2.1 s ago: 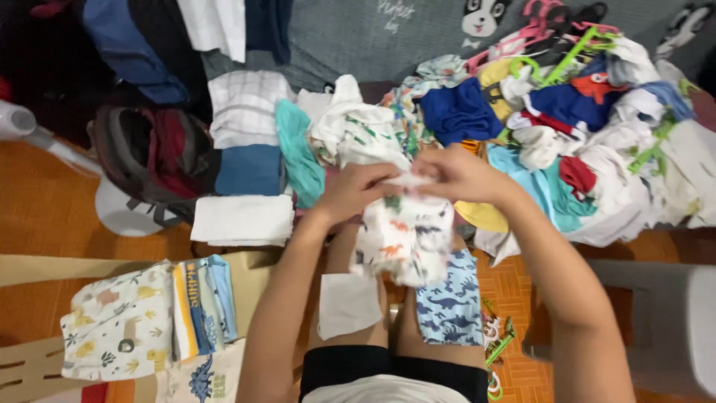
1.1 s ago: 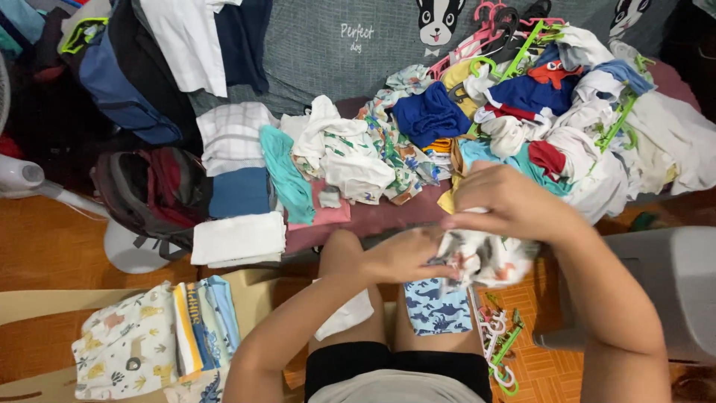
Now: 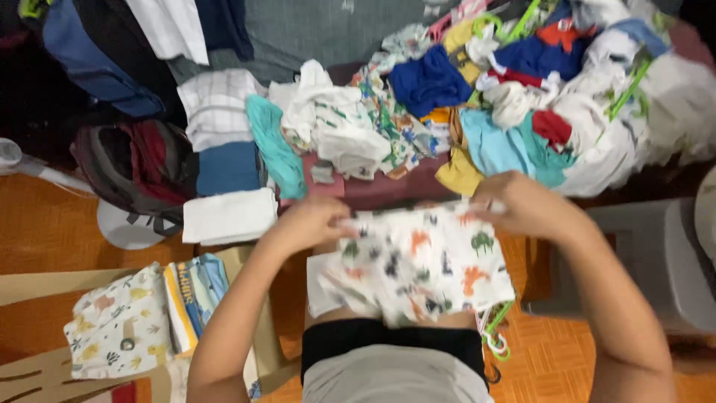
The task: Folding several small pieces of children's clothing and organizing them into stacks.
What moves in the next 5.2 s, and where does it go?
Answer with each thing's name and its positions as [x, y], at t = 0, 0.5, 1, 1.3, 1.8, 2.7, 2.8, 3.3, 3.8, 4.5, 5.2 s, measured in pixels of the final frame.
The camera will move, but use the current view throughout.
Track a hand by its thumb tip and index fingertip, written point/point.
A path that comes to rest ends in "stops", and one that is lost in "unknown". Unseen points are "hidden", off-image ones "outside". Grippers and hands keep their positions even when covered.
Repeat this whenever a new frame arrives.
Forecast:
white dinosaur-print shorts: [420, 263] [420, 197] [430, 199] [431, 245] [431, 268] [431, 260] [430, 258] [431, 261] [430, 263] stops
left hand: [351, 239]/[343, 229] [356, 168]/[359, 157] [426, 195]/[424, 163] [407, 218]/[416, 204] [409, 314]/[423, 304] [448, 306]/[446, 279] [444, 305]/[445, 279] [445, 309]/[451, 286] [449, 297]/[455, 286] [473, 325]/[472, 284] [437, 309]/[440, 279]
right hand: [471, 219]/[476, 210] [489, 164]/[492, 156] [428, 209]/[417, 178] [466, 220]/[466, 216] [466, 305]/[461, 299] [456, 273]/[454, 271] [456, 264]/[456, 274] [444, 237]/[439, 233] [439, 230]/[443, 227] [424, 238]/[428, 214] [367, 159]/[376, 149]

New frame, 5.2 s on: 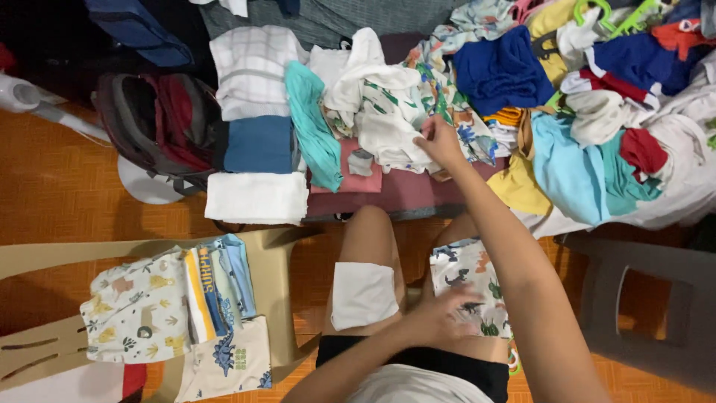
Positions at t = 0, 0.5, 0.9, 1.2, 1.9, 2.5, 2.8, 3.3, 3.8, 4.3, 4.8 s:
white briefs: [396, 143] [384, 141] [429, 244] [425, 260] [367, 329] [362, 309] [359, 304] [361, 301] [361, 300] [335, 310] [337, 335]
left hand: [472, 335]/[480, 300] [380, 206]/[380, 196] [397, 201]/[391, 196] [353, 212]/[353, 200] [325, 283]/[320, 264] [353, 358]/[359, 348] [346, 318]/[342, 311] [346, 310]/[321, 296] [313, 297]/[324, 296] [311, 306]/[324, 297] [329, 325]/[336, 310]
right hand: [414, 140]/[425, 129] [401, 143]/[408, 128] [405, 186]/[410, 172] [478, 197]/[505, 176] [419, 277]/[419, 254] [396, 358]/[387, 347] [386, 313]/[387, 305] [386, 305]/[413, 268] [398, 303]/[406, 288] [336, 342]/[334, 294] [328, 335]/[340, 282]

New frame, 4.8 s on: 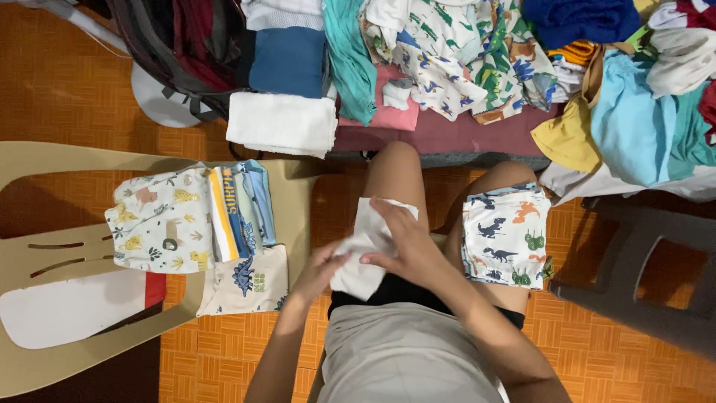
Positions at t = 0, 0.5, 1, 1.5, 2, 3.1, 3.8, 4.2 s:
small white briefs: [375, 213] [391, 227] [399, 243] [394, 249] hidden hidden hidden hidden
white briefs: [364, 260] [389, 236] [401, 201] [395, 217] [391, 216] [403, 232] stops
printed shorts with pink waistband: [442, 85] [442, 85] [442, 85] [442, 85] [442, 85] [451, 55] [509, 231] [518, 236]
left hand: [349, 255]/[356, 243] [363, 211]/[360, 210] [360, 177]/[358, 164] [362, 221]/[352, 200] [383, 222]/[393, 207] [390, 173]/[393, 149] [459, 177]/[455, 162] [465, 191]/[473, 176]
right hand: [356, 257]/[375, 204] [410, 219]/[414, 203] [432, 179]/[436, 163] [408, 221]/[429, 193] [409, 230]/[405, 205] [461, 94]/[463, 83] [491, 234]/[500, 187] [540, 235]/[540, 204]

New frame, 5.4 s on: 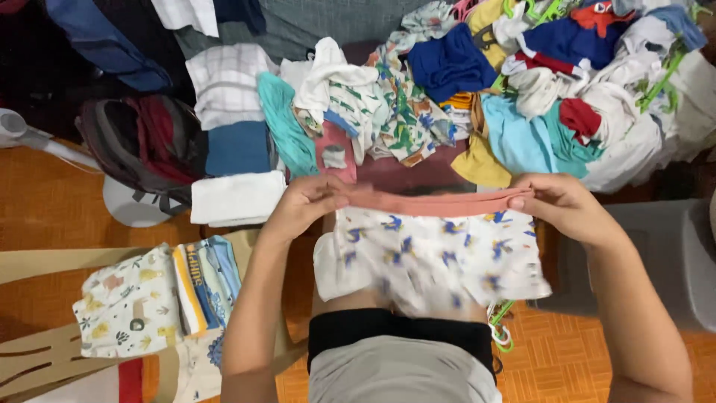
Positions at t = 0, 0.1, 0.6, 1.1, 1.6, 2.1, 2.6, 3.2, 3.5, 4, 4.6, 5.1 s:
printed shorts with pink waistband: [436, 249] [431, 215] [424, 185] [442, 215] [448, 220] [444, 229] [436, 246] [439, 244] [444, 244] [445, 240] [444, 257] [429, 247]
left hand: [347, 204]/[351, 201] [348, 195]/[346, 194] [386, 155]/[394, 153] [419, 192]/[426, 180] [434, 206]/[435, 195] [423, 271]/[431, 262] [413, 289]/[430, 275] [454, 273]/[429, 236] [452, 293]/[438, 251] [464, 284]/[459, 282] [469, 299]/[452, 249] [458, 303]/[444, 259]
right hand: [513, 204]/[511, 206] [513, 201]/[510, 203] [461, 180]/[457, 173] [482, 214]/[473, 205] [480, 206]/[485, 197] [478, 266]/[480, 267] [469, 286]/[464, 279] [445, 245]/[458, 216] [462, 240]/[477, 220] [469, 219]/[473, 218] [433, 245]/[445, 212] [369, 116]/[363, 116]

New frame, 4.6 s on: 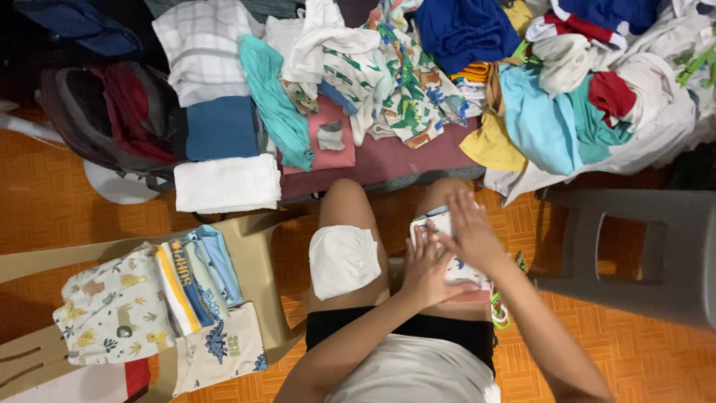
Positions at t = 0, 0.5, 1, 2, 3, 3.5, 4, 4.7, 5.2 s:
printed shorts with pink waistband: [450, 255] [434, 249] [450, 289] [450, 289] [450, 289] [450, 289] [450, 289] hidden hidden
crocodile-print shorts with blue waistband: [355, 81] [355, 81] [312, 84] [412, 222] [419, 182] [425, 244] [451, 250] [448, 255] [454, 253]
left hand: [473, 291]/[457, 239] [462, 299]/[449, 253] [334, 121]/[272, 98] [405, 189]/[400, 170] [402, 195]/[388, 154] [397, 190]/[400, 183] [427, 294]/[434, 287] [430, 304]/[437, 299] [473, 285]/[481, 258]
right hand: [437, 234]/[452, 199] [369, 85]/[363, 84] [363, 64]/[336, 49] [405, 188]/[407, 147] [416, 208]/[403, 189] [442, 220]/[438, 199] [482, 289]/[470, 275] [489, 286]/[476, 274] [486, 234]/[492, 227]

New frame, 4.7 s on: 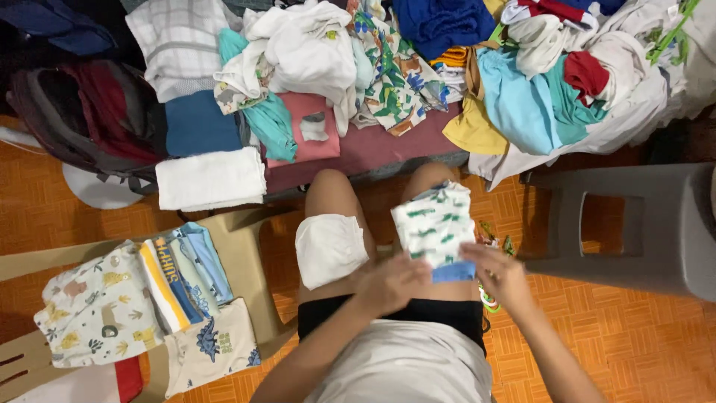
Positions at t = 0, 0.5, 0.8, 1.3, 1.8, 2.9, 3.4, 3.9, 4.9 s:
white briefs: [312, 48] [312, 48] [312, 48] [312, 48] [312, 48] [281, 34] [310, 149] [316, 180] [320, 266]
left hand: [420, 284]/[427, 278] [462, 265]/[469, 238] [464, 271]/[475, 238] [462, 276]/[478, 242] [462, 273]/[478, 244] [319, 167]/[307, 150] [318, 114]/[319, 113] [263, 199]/[266, 178] [264, 243]/[256, 221]
right hand: [478, 263]/[465, 252] [474, 214]/[479, 208] [473, 192]/[477, 198] [502, 195]/[497, 199] [476, 190]/[469, 196] [293, 8]/outside [324, 125]/[291, 41] [370, 148]/[359, 133] [358, 223]/[364, 207]

